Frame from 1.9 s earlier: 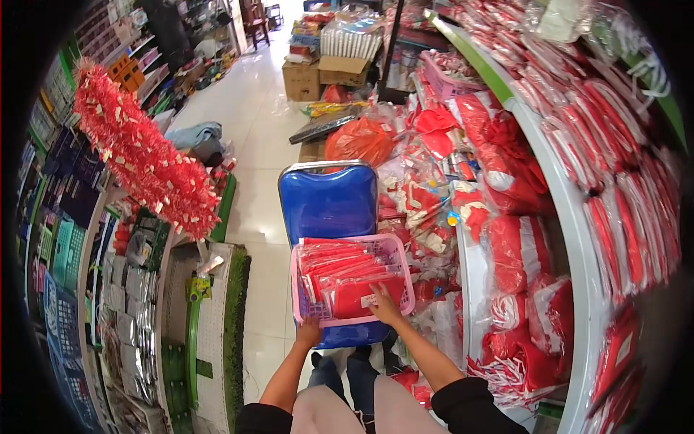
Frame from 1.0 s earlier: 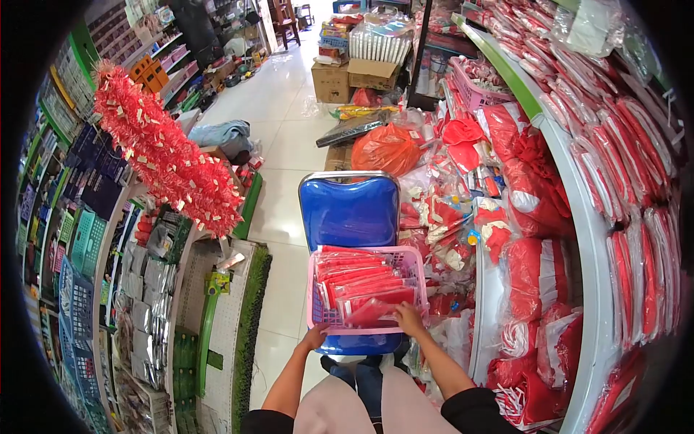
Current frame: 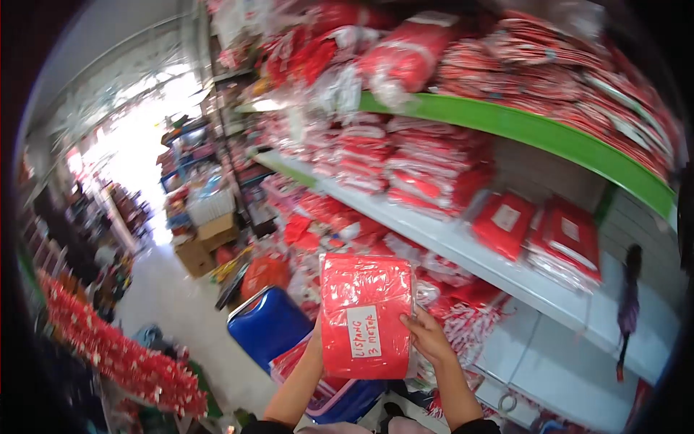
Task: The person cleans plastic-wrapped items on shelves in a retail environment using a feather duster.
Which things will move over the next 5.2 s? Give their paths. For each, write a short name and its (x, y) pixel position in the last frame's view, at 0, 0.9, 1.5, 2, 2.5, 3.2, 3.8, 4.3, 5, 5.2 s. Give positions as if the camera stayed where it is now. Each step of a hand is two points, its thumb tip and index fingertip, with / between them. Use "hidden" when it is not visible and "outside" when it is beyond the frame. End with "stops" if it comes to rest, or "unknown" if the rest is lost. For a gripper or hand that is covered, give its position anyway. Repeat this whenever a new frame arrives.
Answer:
red plastic-wrapped packet with handwritten label: (367, 316) (578, 361) (629, 337) (623, 336) (613, 332) (615, 321) (622, 323) (619, 327) stops
purple and brown feather duster: (629, 304) (643, 317) (628, 360) (642, 357) (643, 351) (633, 356) (600, 358) (638, 345) (633, 358) (618, 365)
left hand: (331, 301)/(348, 296) (565, 321)/(583, 319) (629, 291)/(639, 296) (626, 291)/(632, 301) (615, 283)/(621, 284) (608, 284)/(614, 283) (610, 287)/(619, 285) (615, 288)/(623, 286) (612, 288)/(620, 285) (609, 286)/(617, 284)
right hand: (402, 318)/(397, 302) (632, 354)/(643, 345) (597, 414)/(592, 419) (608, 407)/(603, 412) (620, 398)/(613, 405) (588, 417)/(583, 422) (575, 424)/(576, 422) (600, 403)/(595, 405) (599, 416)/(595, 422) (585, 427)/(580, 432)

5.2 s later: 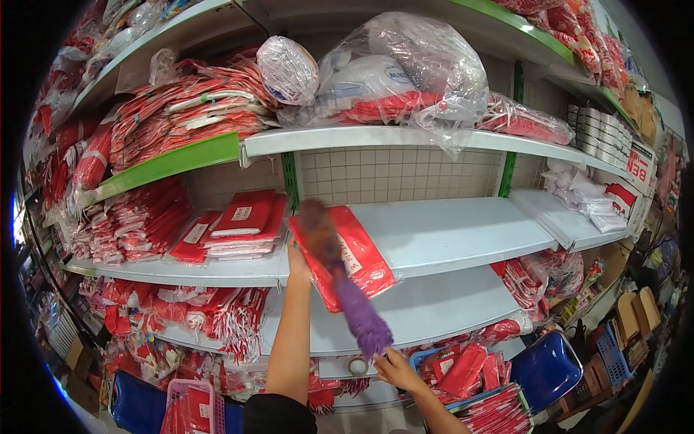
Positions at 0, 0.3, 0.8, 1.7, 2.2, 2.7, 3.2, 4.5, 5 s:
red plastic-wrapped packet with handwritten label: (343, 257) (338, 257) (342, 254) (368, 296) (393, 305) (359, 268) (324, 285) (321, 267) (317, 293)
purple and brown feather duster: (347, 288) (377, 285) (313, 263) (420, 229) (417, 218) (316, 273) (368, 251) (322, 304) (361, 244)
left hand: (295, 234)/(308, 227) (294, 234)/(311, 226) (291, 236)/(311, 230) (348, 246)/(363, 254) (375, 295)/(358, 265) (288, 267)/(314, 247) (283, 280)/(309, 270) (275, 275)/(298, 262) (275, 292)/(300, 281)
right hand: (375, 354)/(379, 360) (383, 352)/(386, 359) (345, 327)/(344, 328) (425, 309)/(419, 297) (409, 307)/(408, 302) (367, 360)/(370, 358) (385, 344)/(390, 339) (386, 374)/(390, 366) (384, 326)/(390, 321)

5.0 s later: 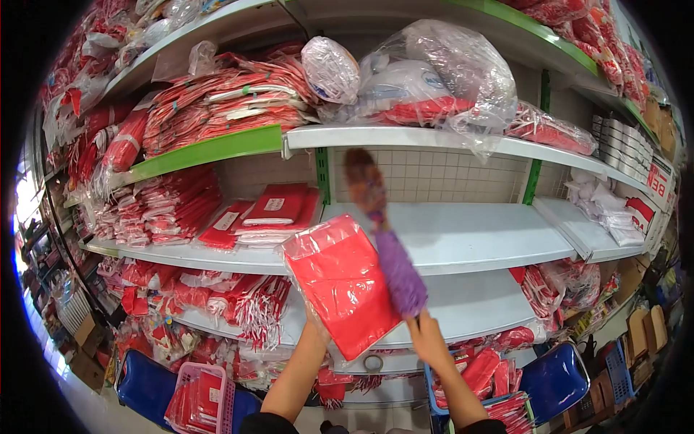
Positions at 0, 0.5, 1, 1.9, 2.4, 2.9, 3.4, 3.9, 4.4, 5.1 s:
red plastic-wrapped packet with handwritten label: (344, 285) (296, 277) (316, 252) (286, 198) (283, 206) stops
left hand: (305, 280)/(331, 271) (253, 256)/(282, 246) (255, 224)/(272, 225) (245, 213)/(242, 210) (247, 217)/(242, 222) (243, 214)/(241, 222) (220, 296)/(224, 297) outside outside (202, 418)/(201, 419)
right hand: (407, 319)/(413, 315) (368, 250)/(390, 229) (325, 225)/(308, 224) (294, 180)/(302, 168) (267, 211)/(275, 209) (270, 212)/(278, 209) (268, 341)/(270, 338) (362, 432)/(364, 433) (303, 416)/(307, 413) (215, 383)/(216, 383)

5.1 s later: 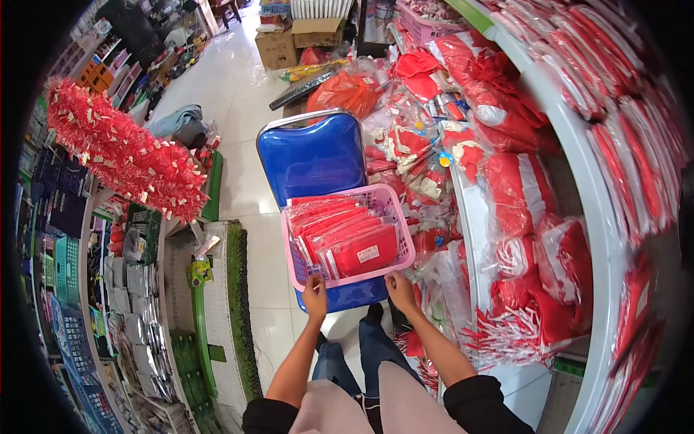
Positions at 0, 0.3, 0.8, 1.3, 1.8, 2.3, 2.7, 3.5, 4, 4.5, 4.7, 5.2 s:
red plastic-wrapped packet with label and white edge: (363, 251) (362, 252) (362, 253) (378, 223) (459, 242) (550, 397) outside hidden outside outside outside outside
left hand: (323, 280)/(320, 274) (324, 278)/(316, 271) (327, 280)/(319, 271) (328, 232)/(338, 236) (425, 235)/(444, 225) (561, 393)/(572, 394) unknown
right hand: (389, 279)/(389, 277) (373, 249)/(363, 235) (371, 251)/(366, 247) (396, 218)/(395, 214) (517, 285)/(516, 260) outside unknown

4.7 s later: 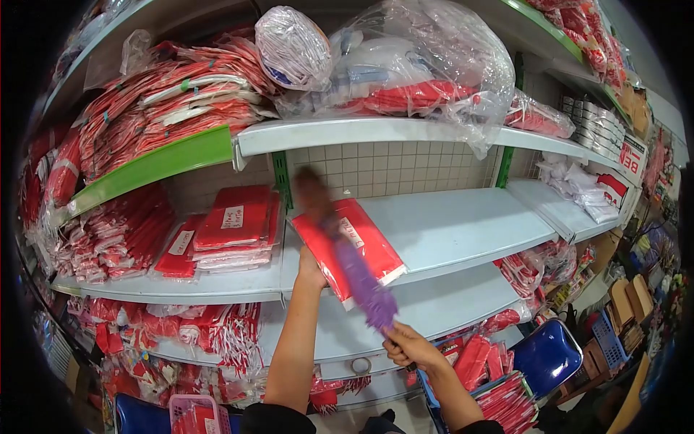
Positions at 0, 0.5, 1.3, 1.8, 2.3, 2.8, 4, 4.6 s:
red plastic-wrapped packet with label and white edge: (349, 251) (346, 250) (337, 247) (342, 251) (348, 248) (372, 274) (334, 268) (352, 279)
purple and brown feather duster: (351, 258) (335, 239) (378, 270) (358, 244) (345, 275) (457, 249) (358, 269) (333, 291)
left hand: (311, 234)/(327, 234) (313, 231)/(328, 228) (309, 233)/(322, 229) (314, 231)/(328, 230) (303, 232)/(317, 225) (336, 238)/(353, 241) (296, 263)/(317, 253) (316, 280)/(337, 272)
right hand: (386, 329)/(385, 335) (376, 298)/(378, 306) (398, 347)/(399, 353) (389, 312)/(390, 309) (396, 339)/(399, 335) (445, 315)/(443, 323) (392, 362)/(392, 368) (400, 365)/(398, 365)

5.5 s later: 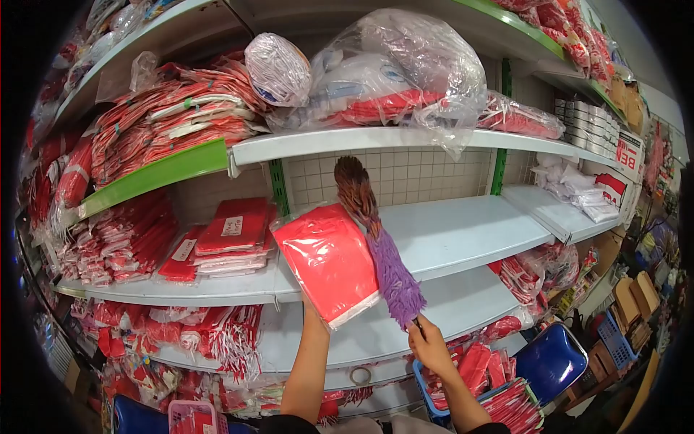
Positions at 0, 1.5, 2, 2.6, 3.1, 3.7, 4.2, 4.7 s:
red plastic-wrapped packet with label and white edge: (327, 261) (340, 266) (375, 254) (291, 231) (247, 224) (243, 224) (238, 227) (238, 227)
purple and brown feather duster: (382, 247) (396, 236) stops
left hand: (304, 269)/(323, 259) (330, 260)/(346, 244) (367, 229)/(364, 236) (260, 242)/(244, 231) (217, 232)/(207, 226) (202, 227)/(199, 225) (199, 338)/(197, 334) outside
right hand: (409, 325)/(408, 331) (397, 275)/(395, 240) (390, 250)/(373, 249) (311, 218)/(301, 218) (248, 217)/(265, 212) (247, 219)/(257, 213) (285, 366)/(283, 362) outside/(398, 433)

